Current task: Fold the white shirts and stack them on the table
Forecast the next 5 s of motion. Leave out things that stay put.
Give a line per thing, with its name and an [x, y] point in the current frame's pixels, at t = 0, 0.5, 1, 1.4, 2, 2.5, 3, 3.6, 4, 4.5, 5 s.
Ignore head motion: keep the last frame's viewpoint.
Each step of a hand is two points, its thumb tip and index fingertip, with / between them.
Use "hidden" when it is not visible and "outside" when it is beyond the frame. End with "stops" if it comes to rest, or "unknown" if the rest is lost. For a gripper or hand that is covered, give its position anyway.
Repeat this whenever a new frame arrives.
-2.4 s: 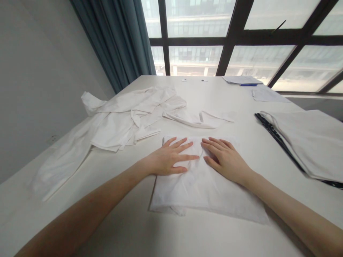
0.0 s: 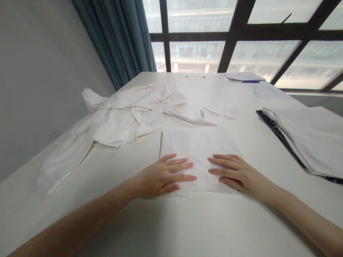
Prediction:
right hand: [221, 179]/[208, 172] [220, 180]/[207, 166] [222, 176]/[207, 166] [225, 174]/[209, 167] [221, 176]/[215, 177] [222, 169]/[216, 171] [221, 168]/[215, 170] [221, 183]/[213, 172] [225, 174]/[214, 171] [224, 190]/[218, 187] [236, 153]/[232, 146]

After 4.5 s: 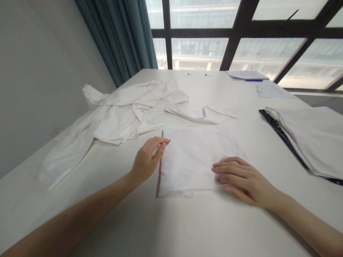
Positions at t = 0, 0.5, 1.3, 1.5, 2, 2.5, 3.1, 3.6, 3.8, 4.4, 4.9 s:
left hand: [165, 145]/[170, 143] [167, 145]/[166, 137] [168, 150]/[177, 144] [169, 152]/[180, 146] [167, 152]/[173, 149] [165, 171]/[173, 170] [164, 167]/[170, 166] [163, 164]/[169, 162] [163, 164]/[170, 159] [162, 162]/[169, 153] [161, 159]/[170, 152]
right hand: [225, 189]/[219, 186] [237, 152]/[233, 145] [236, 153]/[233, 149] [239, 149]/[237, 147] [222, 180]/[212, 176] [188, 194]/[180, 177] [186, 186]/[179, 181] [183, 199]/[170, 195] [183, 200]/[167, 198] [183, 195]/[170, 190] [183, 195]/[169, 189]

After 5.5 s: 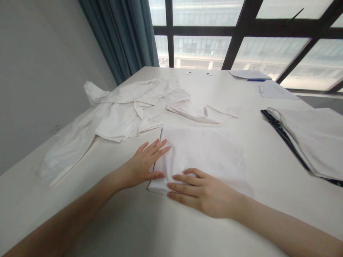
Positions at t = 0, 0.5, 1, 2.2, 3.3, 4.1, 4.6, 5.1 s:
folded white shirt: [200, 159] [200, 169] [198, 171] [196, 171] [196, 171] [199, 180] stops
left hand: [165, 173]/[169, 149] [153, 150]/[164, 142] [155, 142]/[164, 137] [181, 159]/[185, 143] [157, 136]/[164, 129] [163, 137]/[168, 135] [160, 135]/[168, 133] [163, 136]/[167, 133]
right hand: [184, 203]/[169, 196] [188, 217]/[170, 215] [197, 178]/[185, 163] [197, 158]/[192, 144] [216, 152]/[212, 137] [221, 146]/[218, 140] stops

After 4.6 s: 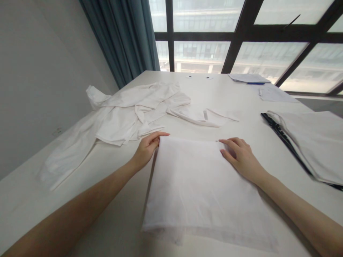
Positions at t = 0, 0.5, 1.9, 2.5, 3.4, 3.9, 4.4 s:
folded white shirt: [200, 184] [200, 185] [200, 185] [200, 184] [195, 172] [192, 162] [192, 162]
left hand: [160, 139]/[168, 137] [164, 140]/[168, 136] [179, 165]/[185, 146] [179, 161]/[183, 143] [188, 178]/[189, 151] [186, 179]/[186, 168] [188, 183]/[175, 187]
right hand: [222, 150]/[218, 143] [222, 150]/[218, 142] [216, 160]/[211, 143] [216, 158]/[212, 143] [215, 159]/[208, 147] [209, 180]/[202, 167] [213, 185]/[210, 188]

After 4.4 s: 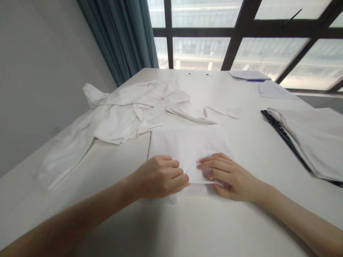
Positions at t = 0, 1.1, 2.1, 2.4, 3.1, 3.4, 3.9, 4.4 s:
left hand: [188, 181]/[175, 185] [181, 193]/[182, 179] [168, 208]/[167, 187] [166, 183]/[166, 173] [145, 176]/[160, 174] [151, 171]/[160, 170] [155, 173]/[161, 171] [157, 180]/[158, 181]
right hand: [213, 183]/[210, 186] [214, 188]/[216, 189] [215, 193]/[211, 196] [215, 184]/[211, 183] [218, 183]/[212, 180] [215, 183]/[213, 183] [216, 182]/[214, 183] [221, 182]/[217, 182]

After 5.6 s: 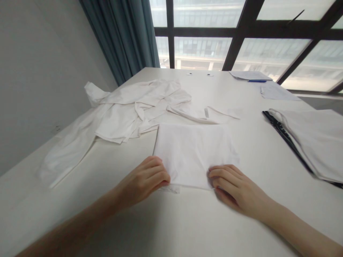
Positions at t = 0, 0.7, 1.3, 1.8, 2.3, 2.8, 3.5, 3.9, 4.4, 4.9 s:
folded white shirt: [195, 156] [194, 156] [193, 157] [193, 157] [194, 163] [199, 184] [204, 180] [203, 178] [203, 176] [199, 180]
left hand: [168, 180]/[167, 186] [172, 180]/[167, 184] [173, 193]/[187, 190] [161, 182]/[181, 179] [169, 181]/[176, 159] [171, 161]/[176, 142] [188, 162]/[188, 142] [187, 172]/[190, 153] [188, 213]/[196, 180] [164, 160]/[168, 152]
right hand: [218, 187]/[212, 189] [217, 188]/[211, 188] [219, 181]/[218, 185] [221, 195]/[205, 176] [220, 191]/[202, 183] [211, 181]/[194, 179] [203, 144]/[199, 132] [204, 144]/[204, 131] [215, 134]/[215, 123] [211, 137]/[206, 129]

